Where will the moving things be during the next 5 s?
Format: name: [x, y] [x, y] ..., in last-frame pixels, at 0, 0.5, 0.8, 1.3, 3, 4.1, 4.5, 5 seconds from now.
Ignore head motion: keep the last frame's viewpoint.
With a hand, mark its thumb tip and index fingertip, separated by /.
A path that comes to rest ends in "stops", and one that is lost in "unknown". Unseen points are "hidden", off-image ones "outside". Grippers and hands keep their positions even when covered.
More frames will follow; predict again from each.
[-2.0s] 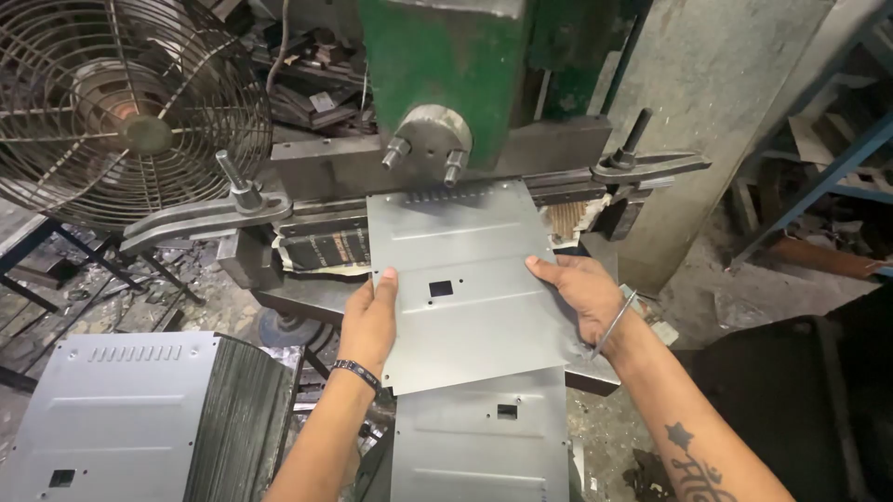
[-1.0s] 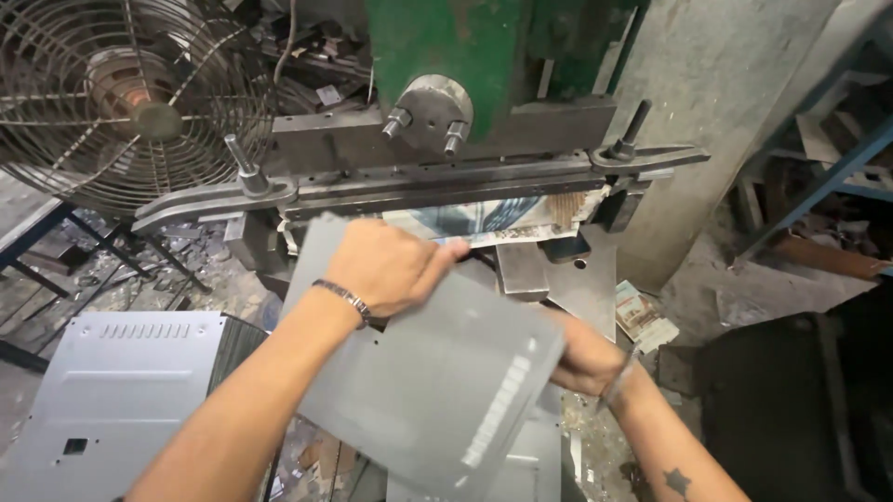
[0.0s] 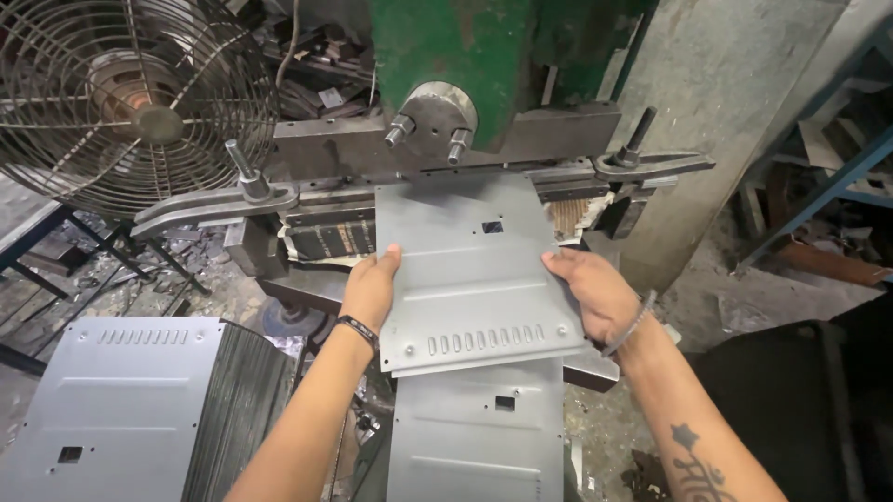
grey vented metal panel: [472, 268] [473, 267] [469, 271] [476, 343] [480, 431] stops
grey vented metal panel: [119, 418] [119, 418] [119, 418] [119, 418] hidden [472, 272] [472, 273] [471, 341]
left hand: [395, 249]/[407, 261] [395, 247]/[411, 251] [398, 252]/[406, 253] [397, 334]/[382, 312] unknown
right hand: [544, 256]/[528, 261] [543, 255]/[530, 262] [539, 259]/[525, 260] [550, 357]/[568, 336] [537, 358]/[512, 361] [535, 261]/[526, 270] [537, 265]/[525, 269] [597, 313]/[547, 312]

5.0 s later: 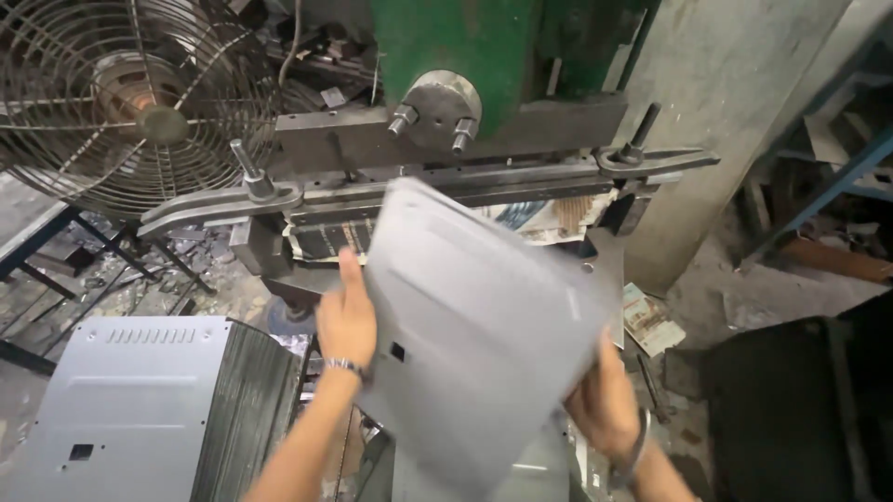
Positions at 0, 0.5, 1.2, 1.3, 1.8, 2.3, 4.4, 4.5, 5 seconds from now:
grey vented metal panel: [472, 342] [421, 378] [474, 281] [474, 273] [474, 272] [472, 278] [490, 441] stops
grey vented metal panel: [128, 416] [128, 416] [128, 416] [128, 416] [128, 416] [128, 416] hidden [370, 358] [483, 280]
left hand: [361, 260]/[370, 313] [480, 312]/[451, 290] [393, 258]/[395, 274] [392, 257]/[394, 276] [391, 255]/[394, 271] [391, 263]/[392, 278] unknown
right hand: [600, 315]/[550, 313] [482, 351]/[467, 347] [546, 263]/[534, 272] [545, 261]/[535, 269] [543, 259]/[534, 267] [541, 272]/[530, 274] [515, 361]/[496, 360] [512, 337]/[483, 341] [550, 269]/[543, 276]

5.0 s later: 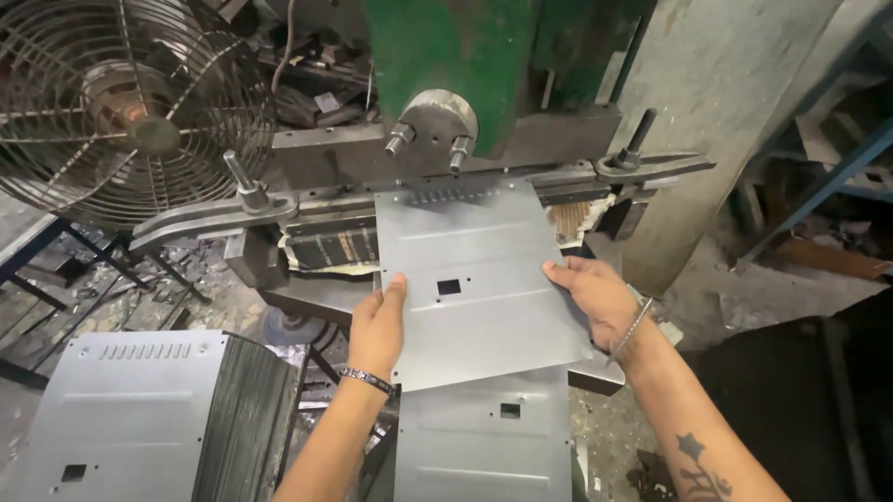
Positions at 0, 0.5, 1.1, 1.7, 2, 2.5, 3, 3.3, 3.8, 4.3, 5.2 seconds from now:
grey vented metal panel: [477, 280] [479, 280] [474, 307] [386, 409] [446, 359] [474, 275] [475, 276] [474, 275] [468, 320] [487, 435] [482, 439]
left hand: [399, 279]/[411, 295] [397, 278]/[412, 291] [396, 312]/[407, 326] [483, 335]/[421, 329] [433, 303]/[394, 256] [403, 253]/[406, 263] [404, 253]/[410, 259] [402, 254]/[408, 258] [394, 317]/[395, 305] [422, 423]/[396, 401] [186, 365]/[174, 359]
right hand: [545, 267]/[538, 275] [543, 266]/[535, 272] [546, 297]/[537, 299] [493, 364]/[468, 371] [517, 329]/[502, 334] [548, 245]/[535, 250] [549, 246]/[535, 252] [549, 244]/[533, 251] [562, 305]/[543, 305] [559, 432]/[602, 414] [588, 428]/[612, 410]

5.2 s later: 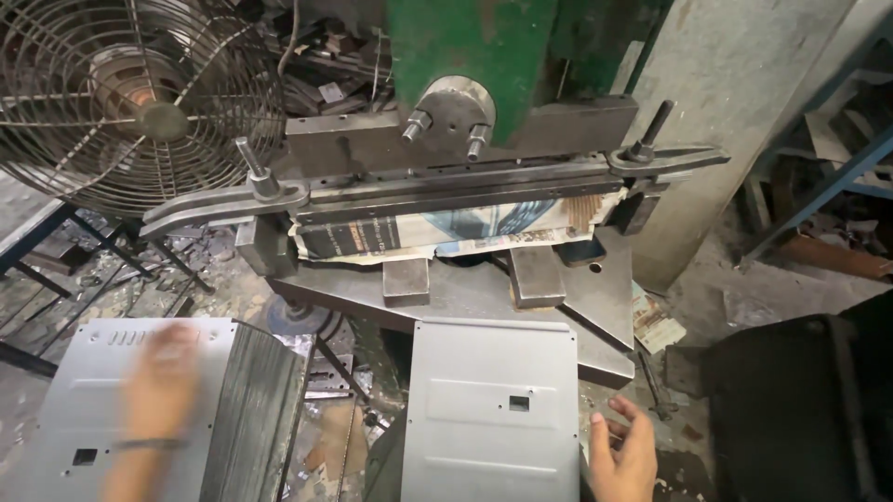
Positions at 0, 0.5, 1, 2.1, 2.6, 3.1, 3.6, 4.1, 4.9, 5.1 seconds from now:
grey vented metal panel: [133, 420] hidden hidden [495, 269] [486, 278] [487, 373] [441, 395] [490, 273] stops
right hand: [593, 417]/[617, 401] [580, 402]/[612, 378] [527, 350]/[496, 351] [558, 255]/[548, 262] [558, 267]/[548, 270] [608, 328]/[560, 325] [489, 374]/[479, 376] [550, 247]/[535, 264] stops

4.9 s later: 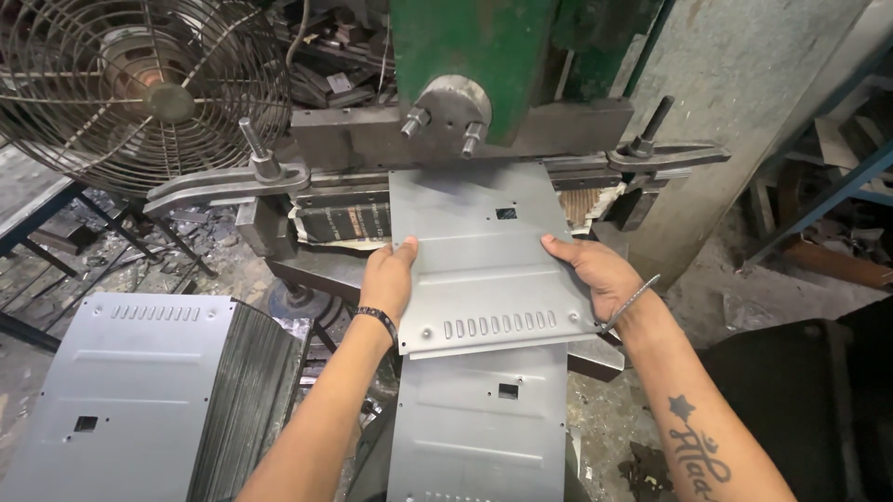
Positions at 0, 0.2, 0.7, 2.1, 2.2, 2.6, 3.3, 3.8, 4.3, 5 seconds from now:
grey vented metal panel: [486, 255] [486, 255] [480, 351] [470, 423] stops
grey vented metal panel: [134, 389] [134, 389] [134, 389] [94, 472] [93, 474] [329, 342] [485, 260] [485, 261] [490, 264] [472, 338]
left hand: [410, 238]/[422, 244] [414, 243]/[421, 250] [412, 353]/[380, 322] unknown
right hand: [546, 239]/[532, 254] [548, 245]/[537, 254] [541, 368]/[580, 342] [534, 381]/[545, 351] [532, 381]/[541, 351] [506, 314]/[453, 332] [561, 246]/[553, 253] [555, 247]/[550, 254] [555, 251]/[549, 257] [591, 293]/[539, 312]

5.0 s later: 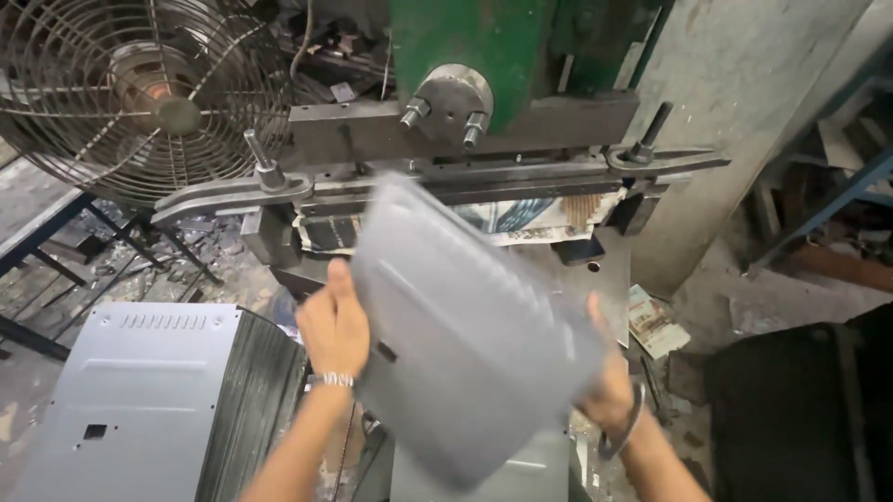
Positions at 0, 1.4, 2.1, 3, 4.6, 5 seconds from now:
grey vented metal panel: [467, 335] [487, 270] [488, 271] [480, 426] stops
grey vented metal panel: [142, 399] [142, 399] [142, 399] [142, 399] hidden [455, 282]
left hand: [343, 267]/[353, 311] [422, 259]/[396, 242] [425, 260]/[407, 244] [409, 419]/[400, 403] unknown
right hand: [592, 299]/[541, 319] [554, 257]/[541, 262] [553, 255]/[541, 257] [538, 443]/[573, 419] [561, 362]/[551, 357] [542, 296]/[525, 302]

